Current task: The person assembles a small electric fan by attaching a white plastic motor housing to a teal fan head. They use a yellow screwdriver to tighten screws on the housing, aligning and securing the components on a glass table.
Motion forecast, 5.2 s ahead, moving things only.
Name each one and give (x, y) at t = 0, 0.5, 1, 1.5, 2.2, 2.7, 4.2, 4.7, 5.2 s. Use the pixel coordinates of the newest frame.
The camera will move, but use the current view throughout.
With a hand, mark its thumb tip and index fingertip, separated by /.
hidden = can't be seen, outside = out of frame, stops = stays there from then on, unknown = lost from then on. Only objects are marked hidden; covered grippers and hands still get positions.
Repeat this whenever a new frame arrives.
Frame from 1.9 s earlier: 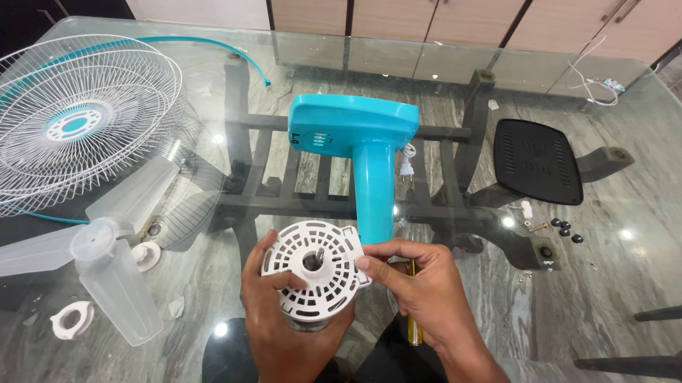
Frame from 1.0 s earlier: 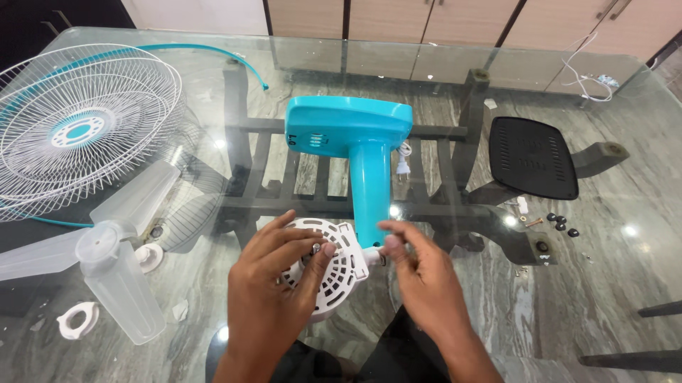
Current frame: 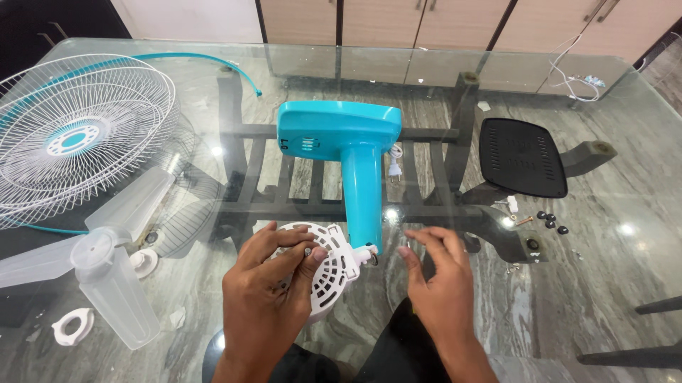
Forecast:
left hand: (320, 251)/(317, 247) (317, 254)/(316, 245) (306, 253)/(306, 249) (307, 255)/(309, 251) (304, 253)/(308, 248) (316, 253)/(312, 250) (318, 253)/(316, 249) (302, 247)/(305, 243) (307, 255)/(313, 246)
right hand: (399, 251)/(410, 232) (294, 331)/(309, 232) (305, 338)/(325, 206) (345, 311)/(334, 229) (351, 275)/(330, 245) (346, 273)/(337, 245) (351, 282)/(339, 258) (350, 295)/(330, 254) (352, 295)/(340, 260)

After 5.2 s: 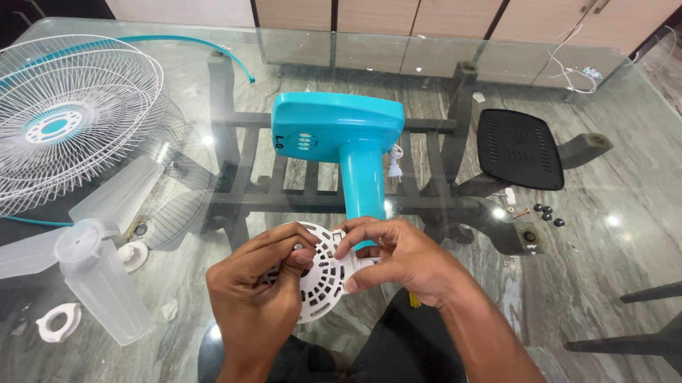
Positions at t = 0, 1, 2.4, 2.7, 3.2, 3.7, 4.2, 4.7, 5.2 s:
white plastic motor housing: (311, 271) (311, 269) (302, 266) (302, 266) (307, 276) (311, 269) (314, 272) (332, 304) (338, 317)
yellow screwdriver: (415, 298) (415, 298) (371, 255) (378, 249) (355, 311) (365, 307) (353, 311) (395, 286) (416, 296)
left hand: (306, 252)/(312, 243) (305, 246)/(309, 237) (293, 241)/(299, 236) (289, 236)/(297, 235) (305, 242)/(311, 233) (303, 239)/(303, 226) (308, 242)/(306, 235) (337, 281)/(335, 265) (341, 276)/(340, 265)
right hand: (352, 292)/(339, 256) (346, 283)/(330, 250) (347, 267)/(363, 245) (361, 265)/(376, 238) (280, 350)/(354, 257) (290, 343)/(363, 244) (277, 319)/(369, 239) (357, 345)/(357, 222) (407, 284)/(407, 257)

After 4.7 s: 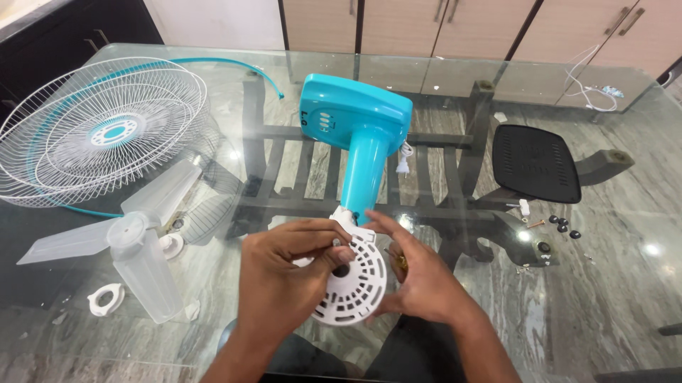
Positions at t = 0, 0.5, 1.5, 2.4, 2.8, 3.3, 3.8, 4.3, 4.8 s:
white plastic motor housing: (343, 277) (347, 282) (353, 277) (369, 264) stops
yellow screwdriver: (400, 261) (416, 265) (474, 278) stops
left hand: (347, 252)/(346, 237) (351, 247)/(350, 238) (363, 246)/(362, 233) (376, 237)/(369, 226) (382, 243)/(375, 229) (383, 246)/(377, 235) (384, 237)/(374, 233) (357, 239)/(350, 214) (384, 321)/(324, 241)
right hand: (365, 320)/(368, 210) (416, 275)/(417, 250) (316, 351)/(376, 240) (352, 313)/(361, 230) (354, 276)/(359, 246) (358, 280)/(364, 247) (364, 263)/(363, 245) (357, 252)/(365, 242) (364, 257)/(367, 245)

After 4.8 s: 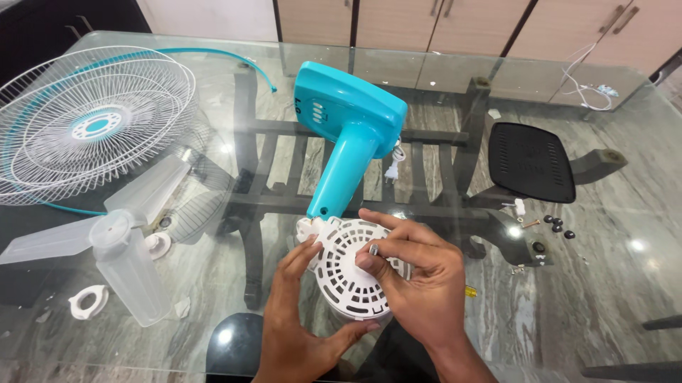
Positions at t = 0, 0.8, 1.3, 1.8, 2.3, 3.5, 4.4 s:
white plastic motor housing: (359, 269) (365, 272) (374, 272) (374, 270) (375, 272) (374, 274) (385, 266)
left hand: (375, 326)/(314, 243) (380, 327)/(354, 275) (381, 329)/(335, 252) (381, 319)/(337, 247) (388, 338)/(344, 251) (367, 309)/(365, 286) (405, 320)/(352, 263)
right hand: (355, 260)/(358, 247) (366, 258)/(369, 249) (378, 251)/(380, 243) (376, 251)/(380, 241) (378, 249)/(379, 239) (371, 255)/(374, 247) (386, 245)/(387, 230)

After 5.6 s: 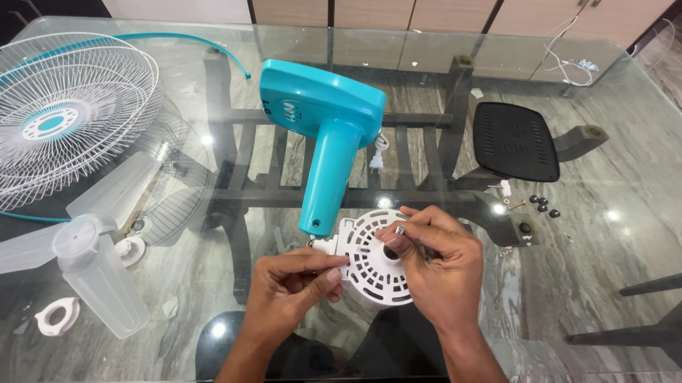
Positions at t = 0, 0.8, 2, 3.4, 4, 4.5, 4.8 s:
white plastic motor housing: (382, 257) (380, 256) (377, 255) (389, 250) (385, 250) (385, 250) (394, 247)
left hand: (335, 276)/(343, 260) (343, 260)/(337, 222) (339, 266)/(333, 225) (344, 236)/(349, 229) (342, 235)/(353, 233) (343, 235)/(352, 233) (349, 238)/(349, 229)

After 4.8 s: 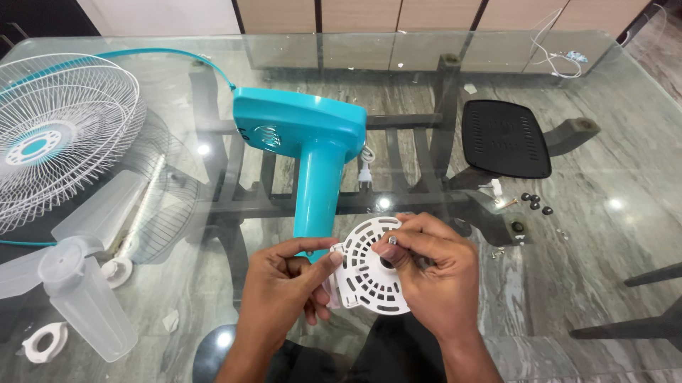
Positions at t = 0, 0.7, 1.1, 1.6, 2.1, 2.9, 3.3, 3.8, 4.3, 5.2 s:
white plastic motor housing: (382, 266) (373, 270) (383, 267) (390, 258) (387, 254) (382, 256) (384, 254) (379, 259) (384, 253) (381, 251)
teal fan base with neck: (310, 144) (310, 150) (310, 147) (315, 150) (314, 169) (313, 172) (314, 166) (310, 167) (312, 168) (310, 178)
left hand: (336, 258)/(337, 247) (327, 257)/(333, 256) (345, 257)/(332, 249) (399, 276)/(360, 228) (373, 230)/(368, 202) (373, 220)/(374, 215) (375, 217)/(378, 204) (392, 267)/(382, 218) (410, 313)/(377, 213) (405, 333)/(333, 240)
right hand: (377, 244)/(378, 236) (370, 250)/(369, 247) (382, 250)/(383, 245) (392, 239)/(393, 232) (393, 235)/(393, 229) (384, 248)/(386, 241) (390, 231)/(389, 223) (388, 224)/(383, 221) (389, 225)/(385, 219) (393, 234)/(382, 221)

